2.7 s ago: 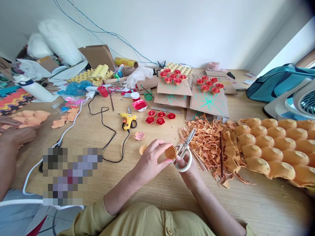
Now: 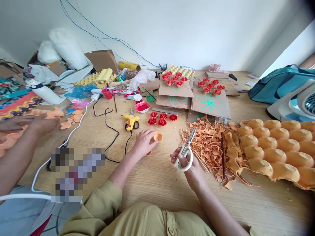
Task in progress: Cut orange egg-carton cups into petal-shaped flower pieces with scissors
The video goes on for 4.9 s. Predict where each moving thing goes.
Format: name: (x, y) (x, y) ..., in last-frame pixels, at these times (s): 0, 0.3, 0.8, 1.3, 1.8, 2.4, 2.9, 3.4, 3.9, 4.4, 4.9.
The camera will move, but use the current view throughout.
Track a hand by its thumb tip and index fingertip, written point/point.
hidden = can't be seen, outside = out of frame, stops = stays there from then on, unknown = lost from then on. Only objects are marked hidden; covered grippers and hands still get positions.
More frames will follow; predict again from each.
white-handled scissors: (187, 150) (187, 150) (186, 151) (186, 151) (185, 154) (184, 154) (175, 159) (167, 165) (168, 164) (170, 165) (171, 166)
orange egg-carton cup: (149, 153) (146, 151) (158, 157) (156, 152) (169, 165) (165, 153) (151, 132) (143, 129) (145, 131) stops
left hand: (156, 140)/(157, 133) (146, 152)/(147, 149) (159, 155)/(156, 159) (155, 153)/(153, 155) (169, 168)/(171, 156) (167, 160)/(166, 147) (159, 145)/(160, 134) (156, 141)/(155, 132) (159, 143)/(158, 134) (161, 145)/(159, 135) (161, 144)/(160, 134)
right hand: (179, 154)/(177, 151) (179, 155)/(178, 151) (179, 155)/(178, 152) (177, 157)/(177, 153) (174, 163)/(174, 154) (173, 162)/(174, 154) (175, 164)/(168, 166) (167, 170)/(165, 174) (166, 170)/(166, 174) (167, 171)/(166, 174) (169, 171)/(167, 176)

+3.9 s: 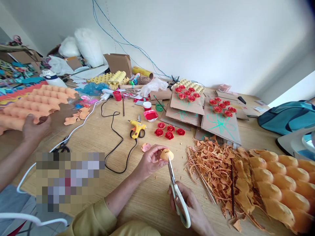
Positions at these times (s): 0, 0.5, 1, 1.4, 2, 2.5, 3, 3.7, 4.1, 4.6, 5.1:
white-handled scissors: (176, 189) (178, 190) (178, 191) (177, 189) (177, 190) (176, 190) (172, 190) (174, 186) (183, 173) (190, 171) (198, 173)
orange egg-carton cup: (167, 155) (169, 156) (169, 157) (171, 156) (171, 157) (169, 158) (164, 153) (161, 150) (167, 155) (173, 177) (180, 174)
left hand: (169, 162)/(168, 150) (172, 165)/(170, 152) (172, 164)/(170, 151) (179, 174)/(173, 173) (180, 172)/(175, 176) (180, 172)/(173, 176) (167, 162)/(164, 164) (161, 152)/(159, 153) (165, 158)/(166, 158) (172, 172)/(172, 173) (178, 181)/(177, 181)
right hand: (175, 197)/(171, 199) (176, 199)/(171, 199) (177, 199)/(172, 201) (175, 196)/(173, 201) (175, 196)/(174, 203) (174, 196)/(173, 203) (170, 197)/(171, 205) (172, 193)/(169, 197) (180, 185)/(175, 177) (180, 182)/(181, 174) (187, 180)/(189, 173)

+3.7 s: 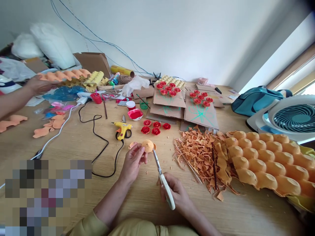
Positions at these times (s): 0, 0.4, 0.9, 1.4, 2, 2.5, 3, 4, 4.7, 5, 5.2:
white-handled scissors: (162, 177) (170, 163) (176, 161) (183, 161) (178, 179) (178, 198) (178, 197) (180, 197) stops
orange egg-carton cup: (147, 146) (153, 150) (161, 169) (167, 166) (165, 160) (160, 156) (165, 161) (170, 164) (173, 165) (173, 164) (171, 165)
left hand: (146, 148)/(145, 150) (151, 153)/(153, 153) (159, 164)/(160, 165) (165, 171)/(165, 172) (164, 167)/(162, 169) (160, 162)/(158, 163) (164, 167)/(163, 170) (167, 168)/(166, 172) (169, 170)/(170, 170) (172, 170)/(172, 171) (178, 174)/(174, 172)
right hand: (160, 183)/(159, 188) (167, 175)/(163, 169) (168, 172)/(169, 165) (174, 169)/(176, 163) (175, 186)/(174, 190) (177, 206)/(177, 213) (177, 206)/(176, 211) (176, 206)/(175, 205) (180, 204)/(180, 209) stops

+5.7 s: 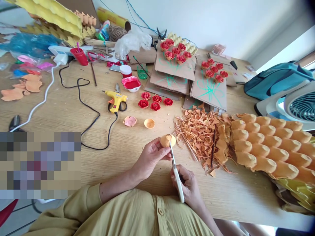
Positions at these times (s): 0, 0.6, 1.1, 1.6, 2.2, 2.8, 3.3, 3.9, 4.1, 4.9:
white-handled scissors: (176, 172) (182, 175) (180, 170) (179, 173) (176, 171) (177, 173) (177, 173) (176, 173) stops
orange egg-carton cup: (168, 140) (163, 136) (164, 137) (165, 138) (165, 140) (167, 142) stops
left hand: (172, 149)/(170, 148) (163, 140)/(160, 140) (160, 138)/(159, 138) (158, 138)/(160, 138) (163, 144)/(165, 144) (167, 149)/(165, 150) (167, 151)/(166, 151) (168, 149)/(167, 150) stops
right hand: (171, 176)/(173, 182) (180, 181)/(177, 186) (178, 180)/(176, 180) (176, 179)/(180, 183) (172, 175)/(175, 179) (172, 177)/(173, 178) (172, 178)/(173, 177) (172, 177)/(173, 179) stops

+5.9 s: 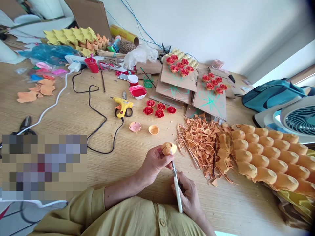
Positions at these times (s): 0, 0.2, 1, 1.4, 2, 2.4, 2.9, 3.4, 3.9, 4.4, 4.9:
white-handled scissors: (176, 180) (176, 179) (193, 147) (190, 150) (192, 152) (196, 154) (183, 166) (176, 174) stops
orange egg-carton cup: (169, 149) (169, 147) (176, 163) (176, 160) (174, 157) (177, 154) (167, 139) (167, 141) (168, 142) stops
left hand: (176, 157)/(172, 156) (175, 156)/(172, 153) (177, 172)/(178, 167) (174, 163)/(173, 160) (173, 159)/(174, 157) (176, 162)/(176, 159) (165, 145)/(163, 144) (164, 146)/(162, 146) (166, 148)/(163, 149) stops
right hand: (173, 182)/(175, 190) (172, 182)/(175, 189) (185, 159)/(184, 153) (183, 161)/(181, 153) (181, 160)/(182, 153) (182, 159)/(186, 154) (180, 174)/(178, 175) (172, 181)/(173, 182) (171, 178)/(173, 180) stops

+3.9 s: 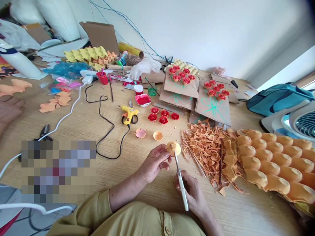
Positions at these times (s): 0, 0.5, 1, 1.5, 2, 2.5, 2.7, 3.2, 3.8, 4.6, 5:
white-handled scissors: (181, 179) (181, 180) (181, 180) (181, 180) (182, 181) (198, 151) (197, 153) (192, 154) (192, 156) (200, 156) (195, 157)
orange egg-carton cup: (173, 148) (174, 150) (173, 150) (172, 150) (168, 144) (176, 157) (178, 158) (174, 158) (174, 158) (178, 154) (176, 155)
left hand: (171, 154)/(167, 154) (171, 155)/(169, 156) (172, 155)/(168, 155) (172, 154)/(170, 153) (166, 150)/(167, 148) (174, 162)/(173, 161) (177, 163)/(175, 162) (180, 161)/(177, 159) (182, 165)/(179, 161) (176, 160)/(174, 161) (173, 160)/(177, 160)
right hand: (176, 185)/(179, 188) (176, 185)/(179, 188) (177, 184)/(178, 189) (178, 182)/(180, 190) (179, 188)/(180, 192) (187, 163)/(187, 153) (184, 160)/(186, 153) (181, 160)/(182, 156) (182, 161)/(182, 156) (187, 159)/(189, 156) (187, 162)/(186, 159)

